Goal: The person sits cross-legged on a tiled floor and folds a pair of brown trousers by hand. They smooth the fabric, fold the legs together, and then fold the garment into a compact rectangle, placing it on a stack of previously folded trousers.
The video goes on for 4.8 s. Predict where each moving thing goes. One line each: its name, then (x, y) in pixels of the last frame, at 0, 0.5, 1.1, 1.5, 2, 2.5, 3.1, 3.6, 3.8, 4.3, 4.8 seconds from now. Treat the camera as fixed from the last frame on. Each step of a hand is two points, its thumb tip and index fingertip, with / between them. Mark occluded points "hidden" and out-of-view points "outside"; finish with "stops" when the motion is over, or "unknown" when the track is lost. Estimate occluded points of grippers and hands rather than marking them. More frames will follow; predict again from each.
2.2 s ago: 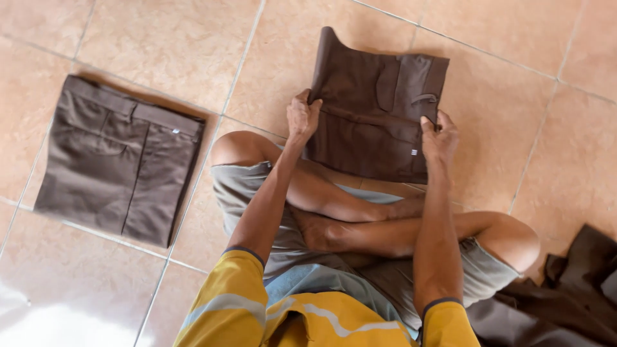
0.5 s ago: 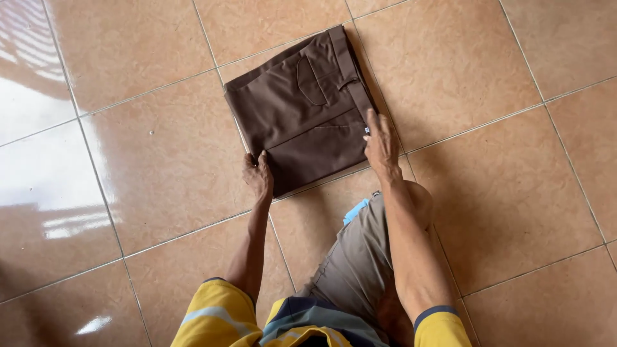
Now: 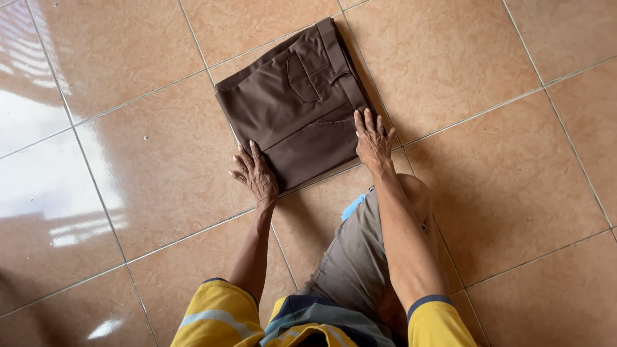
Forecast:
folded brown trousers: (294, 104) (333, 134) stops
brown trousers: hidden hidden hidden outside outside outside outside outside outside outside (552, 295)
left hand: (261, 161)/(252, 144) (322, 138)/(302, 118) outside outside outside outside outside outside outside outside (446, 235)/(455, 224)
right hand: (360, 135)/(356, 114) (424, 133)/(452, 110) outside outside outside outside outside outside outside outside outside/(599, 345)

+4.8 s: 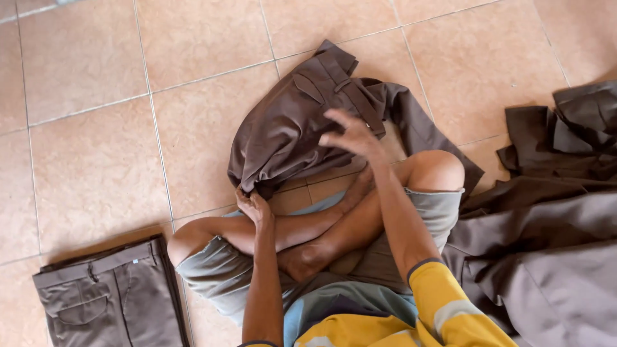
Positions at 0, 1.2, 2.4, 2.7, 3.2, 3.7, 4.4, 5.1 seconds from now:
brown trousers: (308, 120) (272, 203) (264, 127) (272, 126) (276, 137) (275, 137) (280, 139) (254, 149)
left hand: (252, 193)/(245, 183) (224, 183)/(224, 163) (277, 165)/(256, 132) (281, 165)/(279, 150) (289, 177)/(287, 172) (298, 165)/(282, 154) (297, 176)/(282, 170) (307, 163)/(307, 144)
right hand: (319, 142)/(326, 112) (279, 281)/(296, 262) (322, 149)/(326, 155) (351, 140)/(363, 131) (300, 193)/(308, 191) (310, 112)/(314, 127) (326, 134)/(326, 129) (319, 166)/(306, 161)

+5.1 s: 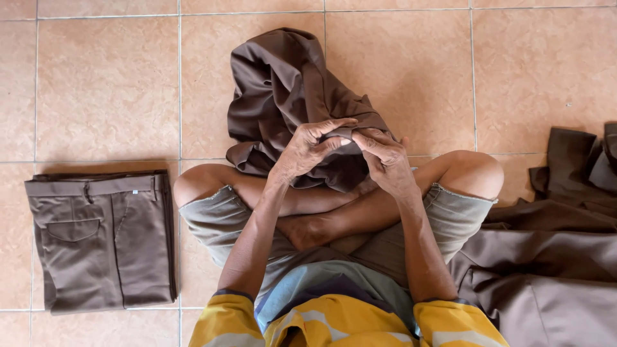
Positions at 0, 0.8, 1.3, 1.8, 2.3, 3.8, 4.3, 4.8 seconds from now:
brown trousers: (299, 111) (278, 108) (307, 106) (320, 105) (294, 107) (325, 96) (322, 97) (322, 105)
left hand: (352, 141)/(358, 119) (208, 92)/(214, 99) (339, 95)/(339, 81) (369, 107)/(375, 101) (351, 118)/(353, 100) (185, 132)/(174, 137) (175, 135)/(166, 137) (172, 135)/(162, 139)
right hand: (360, 146)/(349, 137) (335, 175)/(352, 166) (368, 140)/(383, 148) (385, 154)/(389, 140) (366, 112)/(383, 88) (417, 109)/(422, 108) (380, 125)/(390, 102) (381, 148)/(380, 128)

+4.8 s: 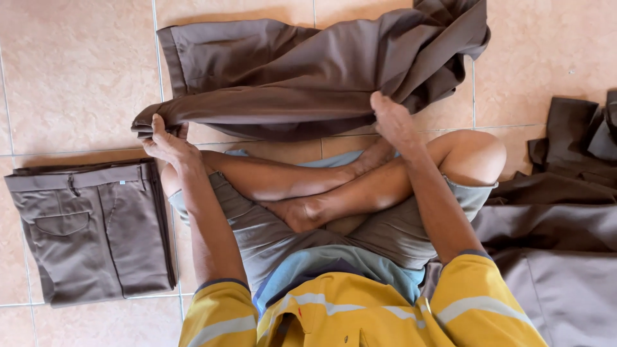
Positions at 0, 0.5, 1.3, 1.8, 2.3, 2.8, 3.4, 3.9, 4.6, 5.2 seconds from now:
brown trousers: (313, 77) (310, 75) (306, 72) (309, 74) (303, 77) (302, 78) (307, 70) (315, 78) (260, 73) (266, 75)
left hand: (154, 116)/(144, 121) (153, 118)/(143, 122) (155, 116)/(150, 127) (155, 114)/(149, 125) (154, 115)/(151, 124) (155, 117)/(151, 127) (160, 116)/(153, 130) (285, 98)/(269, 70) (180, 45)/(184, 13) (173, 76)/(170, 58)
right hand: (377, 122)/(376, 101) (358, 106)/(364, 95) (358, 78)/(358, 71) (351, 88)/(352, 88) (375, 76)/(376, 76) (369, 140)/(370, 134) (407, 77)/(406, 75) (378, 76)/(370, 74) (360, 82)/(357, 84) (388, 44)/(385, 41)

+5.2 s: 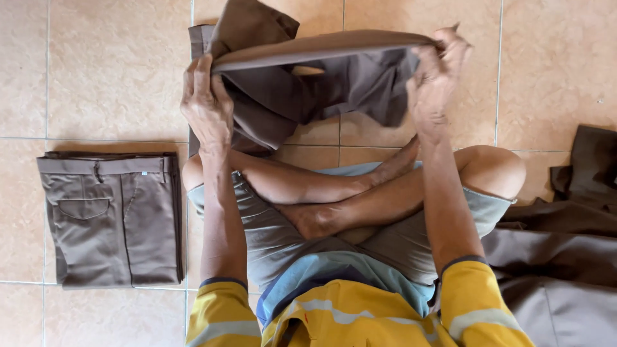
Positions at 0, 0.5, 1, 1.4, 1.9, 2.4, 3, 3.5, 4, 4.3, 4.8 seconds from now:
brown trousers: (294, 79) (296, 89) (296, 88) (296, 88) (295, 90) (291, 91) (317, 84) (316, 60) (303, 76) (288, 88) (286, 88)
left hand: (208, 73)/(208, 56) (223, 112)/(219, 104) (224, 115)/(222, 105) (220, 116)/(217, 105) (219, 117)/(216, 103) (216, 116)/(214, 104) (253, 81)/(258, 77) (235, 123)/(228, 99) (297, 129)/(291, 101) (276, 140)/(272, 116) (269, 63)/(266, 60)
right hand: (415, 59)/(411, 55) (357, 123)/(354, 117) (394, 117)/(394, 114) (370, 130)/(374, 124) (377, 115)/(380, 111) (383, 118)/(384, 109) (487, 29)/(474, 12) (418, 109)/(416, 92) (402, 120)/(402, 114) (417, 94)/(432, 93) (413, 95)/(423, 96)

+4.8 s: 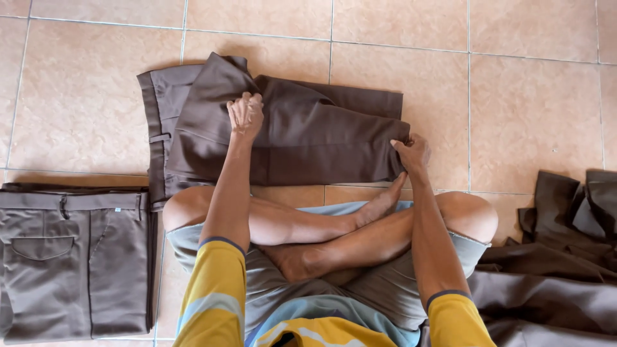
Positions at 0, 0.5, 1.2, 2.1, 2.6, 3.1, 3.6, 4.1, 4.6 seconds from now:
brown trousers: (275, 127) (277, 125) (280, 127) (275, 130) (274, 131) (278, 131) (281, 131) (261, 130) (263, 131)
left hand: (258, 103)/(255, 100) (278, 146)/(270, 131) (276, 170)/(277, 167) (272, 186)/(271, 179) (278, 185)/(272, 178) (263, 155)/(250, 146) (264, 162)/(246, 143) (295, 169)/(292, 150) (294, 173)/(289, 154)
right hand: (396, 140)/(405, 141) (391, 141)/(401, 142) (404, 144)/(406, 143) (391, 144)/(397, 132) (390, 146)/(399, 145) (395, 149)/(398, 147) (397, 145)/(404, 146) (364, 126)/(373, 119) (373, 142)/(379, 137)

